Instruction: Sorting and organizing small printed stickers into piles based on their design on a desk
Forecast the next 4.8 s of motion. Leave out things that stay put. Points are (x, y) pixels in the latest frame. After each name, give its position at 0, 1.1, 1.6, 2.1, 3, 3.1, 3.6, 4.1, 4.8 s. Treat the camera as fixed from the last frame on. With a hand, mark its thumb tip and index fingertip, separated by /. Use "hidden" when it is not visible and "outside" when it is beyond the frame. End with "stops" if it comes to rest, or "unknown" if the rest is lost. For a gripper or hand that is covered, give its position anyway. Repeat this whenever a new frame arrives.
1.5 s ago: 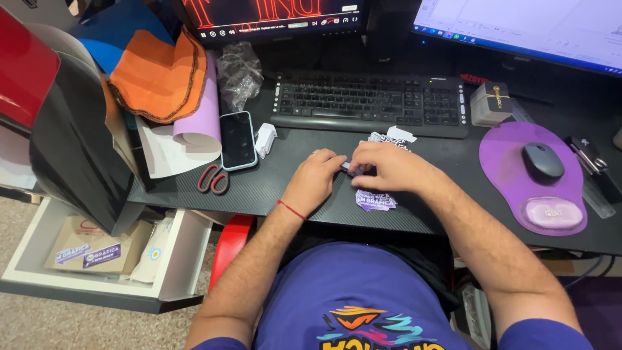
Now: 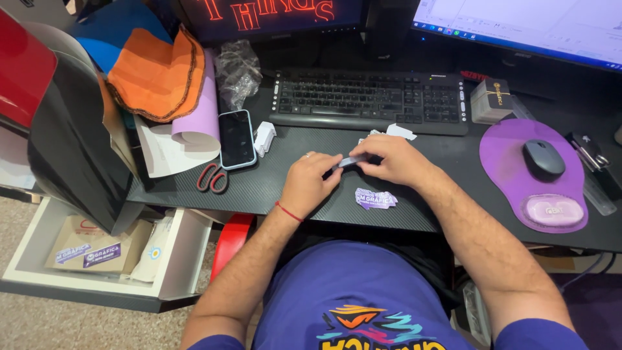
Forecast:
white-backed sticker stack: (350, 161) (290, 135) (292, 132) (290, 141) stops
left hand: (339, 169)/(343, 161) (278, 148)/(282, 151) (289, 150)/(287, 145) (362, 200)/(358, 176) (363, 200)/(366, 190) (362, 201)/(366, 190) (361, 202)/(369, 190) (362, 200)/(369, 193) (363, 195)/(364, 180)
right hand: (360, 164)/(352, 157) (431, 161)/(432, 153) (394, 213)/(396, 196) (387, 208)/(387, 196) (391, 211)/(384, 198) (390, 208)/(384, 197) (382, 216)/(382, 205) (385, 210)/(380, 206) (386, 202)/(381, 194)

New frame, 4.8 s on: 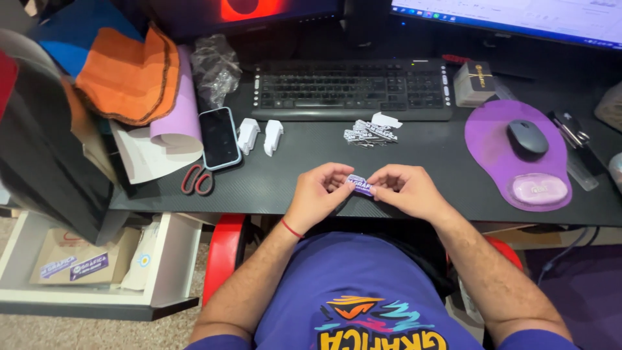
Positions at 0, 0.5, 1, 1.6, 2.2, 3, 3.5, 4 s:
red-handled scissors: (198, 179) hidden hidden hidden (200, 177) (265, 182) stops
left hand: (351, 186)/(351, 170) (231, 179)/(198, 171) (223, 171)/(204, 153) (182, 179)/(184, 181) (216, 193)/(218, 175) (323, 168)/(303, 156) (352, 140)/(324, 101) (348, 134)/(322, 97)
right hand: (374, 191)/(369, 183) (371, 182)/(369, 176) (369, 180)/(370, 171) (371, 178)/(371, 170) (414, 152)/(417, 140) (504, 132)/(519, 119) (515, 130)/(529, 121) (449, 145)/(458, 132)

